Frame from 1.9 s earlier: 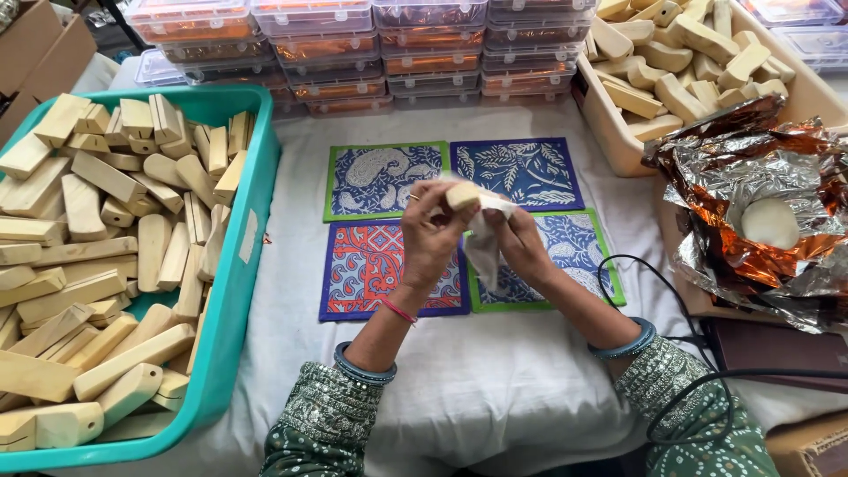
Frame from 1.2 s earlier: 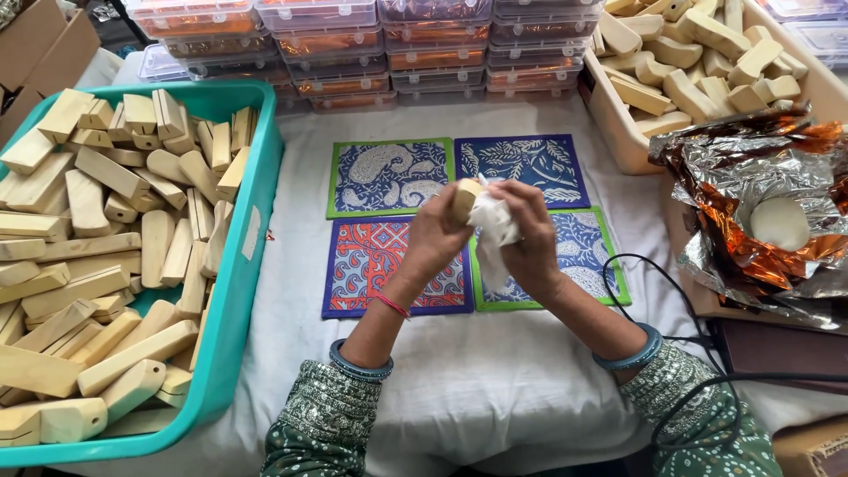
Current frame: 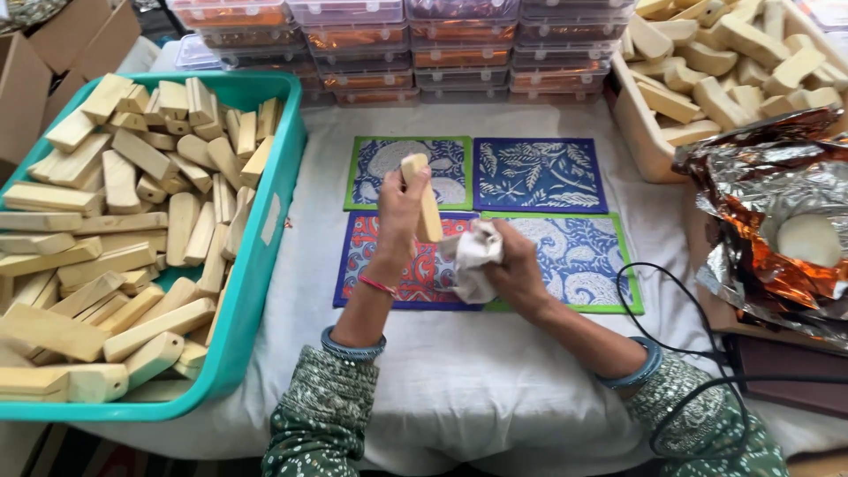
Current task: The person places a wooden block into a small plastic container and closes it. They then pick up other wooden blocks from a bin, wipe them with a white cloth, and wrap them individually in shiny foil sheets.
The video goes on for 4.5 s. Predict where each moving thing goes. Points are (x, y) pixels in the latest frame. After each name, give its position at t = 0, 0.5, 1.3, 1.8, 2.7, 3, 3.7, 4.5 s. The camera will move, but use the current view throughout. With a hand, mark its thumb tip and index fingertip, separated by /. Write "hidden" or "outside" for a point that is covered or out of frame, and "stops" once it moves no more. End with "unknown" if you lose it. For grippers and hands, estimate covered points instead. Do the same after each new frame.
curved pale wooden block: (424, 199) (373, 200) (361, 222) stops
slotted pale wooden block: hidden hidden hidden hidden (472, 188) (473, 190) (474, 206) hidden
white cloth: (474, 257) (521, 229) (546, 208) (539, 204) (492, 202) (503, 209) (489, 196) (515, 174)
left hand: (420, 169)/(422, 166) (379, 197)/(356, 178) (261, 158)/(243, 167) (261, 155)/(241, 170) (481, 176)/(477, 160) (476, 179)/(478, 161) (446, 181)/(486, 174) (474, 194)/(517, 202)
right hand: (479, 251)/(473, 231) (529, 203)/(535, 178) (536, 224)/(542, 188) (522, 225)/(540, 179) (499, 229)/(502, 193) (507, 222)/(507, 212) (479, 245)/(474, 202) (501, 211)/(506, 182)

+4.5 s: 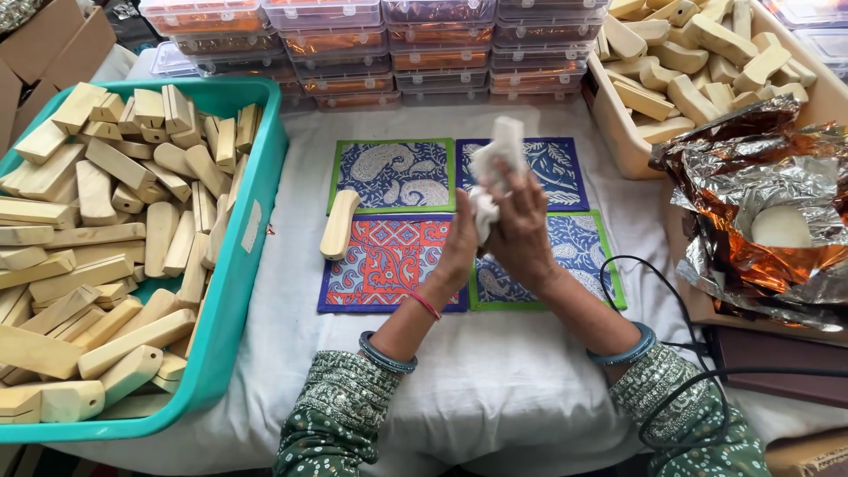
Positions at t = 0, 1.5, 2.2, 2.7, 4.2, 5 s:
slotted pale wooden block: hidden (480, 211) (492, 242) (489, 221) (479, 178) hidden
white cloth: (494, 172) (502, 175) (505, 191) (509, 225) (528, 186) (507, 191)
left hand: (454, 193)/(498, 200) (468, 185)/(489, 190) (499, 207)/(512, 218) (487, 190)/(493, 199) (483, 199)/(466, 165) (493, 218)/(475, 164)
right hand: (482, 210)/(486, 180) (506, 197)/(500, 168) (502, 200)/(504, 196) (516, 200)/(501, 195) (533, 192)/(536, 163) (499, 221)/(489, 201)

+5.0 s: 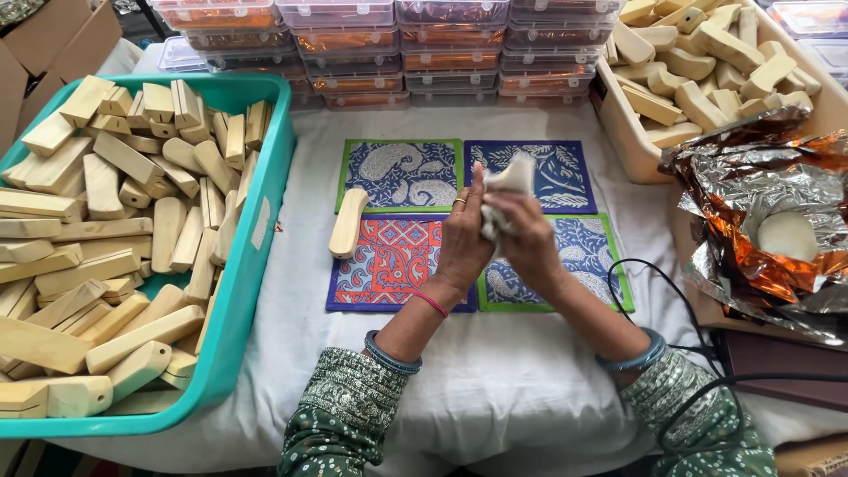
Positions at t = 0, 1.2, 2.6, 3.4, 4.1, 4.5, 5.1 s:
slotted pale wooden block: hidden (479, 176) (473, 195) (468, 223) (478, 207) (444, 194) (468, 217)
white cloth: (506, 189) (502, 196) (510, 202) (502, 197) (517, 190) (473, 226) (496, 200)
left hand: (491, 217)/(474, 163) (453, 188)/(481, 192) (453, 179)/(484, 188) (452, 188)/(486, 200) (491, 197)/(498, 203) (427, 179)/(450, 183) (447, 191)/(486, 194)
right hand: (497, 220)/(488, 200) (491, 220)/(486, 196) (509, 207)/(515, 184) (487, 217)/(484, 186) (503, 203)/(500, 187) (465, 261)/(460, 231) (482, 230)/(478, 206)

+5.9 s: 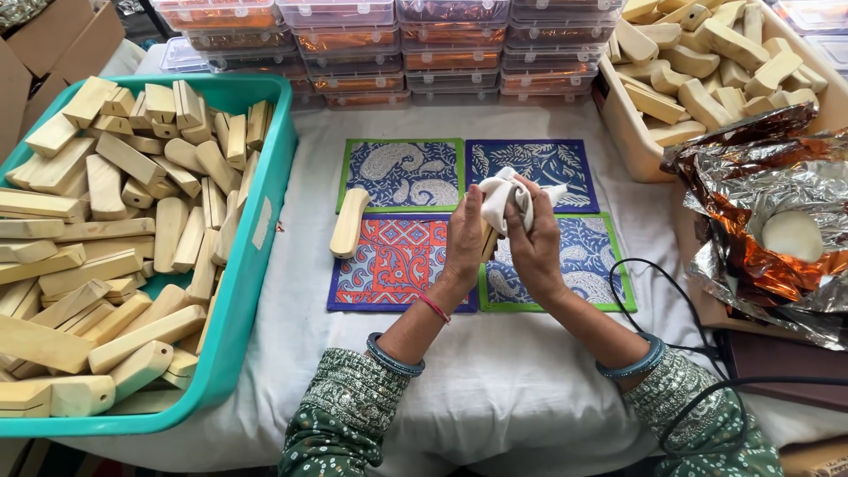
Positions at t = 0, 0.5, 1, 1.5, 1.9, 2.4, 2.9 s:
slotted pale wooden block: (488, 233) (483, 214) (451, 199) (503, 231) (474, 202) (446, 204) hidden
white cloth: (511, 199) (521, 193) (480, 231) (533, 191) (498, 219) (475, 242) (571, 164)
left hand: (476, 190)/(500, 197) (483, 188)/(492, 192) (434, 182)/(457, 179) (509, 204)/(515, 195) (465, 183)/(484, 176) (430, 175)/(437, 172) (405, 206)/(389, 168)
right hand: (508, 204)/(512, 180) (518, 198)/(519, 189) (468, 246)/(469, 229) (513, 199)/(514, 171) (497, 212)/(495, 205) (465, 246)/(481, 247) (567, 156)/(563, 160)

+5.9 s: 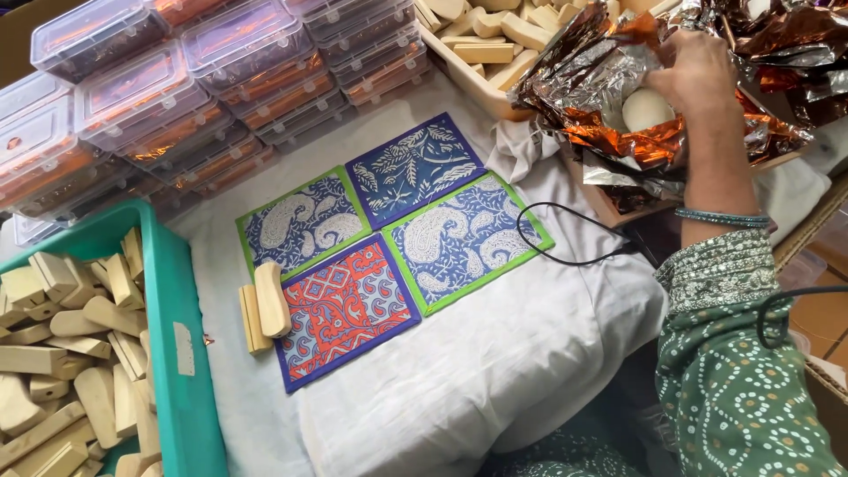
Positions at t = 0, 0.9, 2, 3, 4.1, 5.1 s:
silver foil sheet: (603, 80) (635, 58) (398, 240) (391, 255) stops
stack of orange and silver foil sheets: (629, 117) (629, 117) (629, 117) (629, 117) (621, 99) (629, 91)
left hand: (456, 419)/(450, 404) (412, 267)/(393, 237) (333, 253)/(292, 227) (416, 261)/(382, 226) (430, 252)/(410, 219) (428, 254)/(410, 221)
right hand: (648, 79)/(666, 58) outside (416, 176)/(422, 170) (378, 234)/(364, 216) (592, 119)/(597, 82) (618, 135)/(636, 110)

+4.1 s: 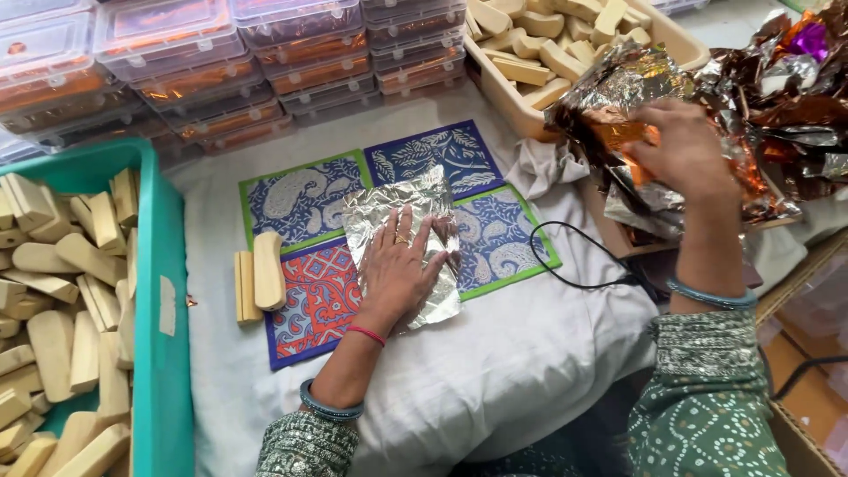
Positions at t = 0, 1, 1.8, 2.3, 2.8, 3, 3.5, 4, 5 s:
silver foil sheet: (404, 248) (407, 246) (408, 244) (409, 246) (420, 240) (413, 237) (415, 237) (410, 244) (411, 234)
round white stone: (707, 170) (707, 170) (707, 170) (703, 166) (690, 158) (684, 155) (645, 160) (645, 160) hidden
right hand: (621, 153)/(632, 119) (636, 172)/(655, 152) (643, 180)/(642, 161) (703, 180)/(699, 157) (671, 190)/(706, 150) (687, 175)/(689, 134) (654, 159)/(641, 138) (483, 220)/(465, 201) (296, 253)/(251, 256)

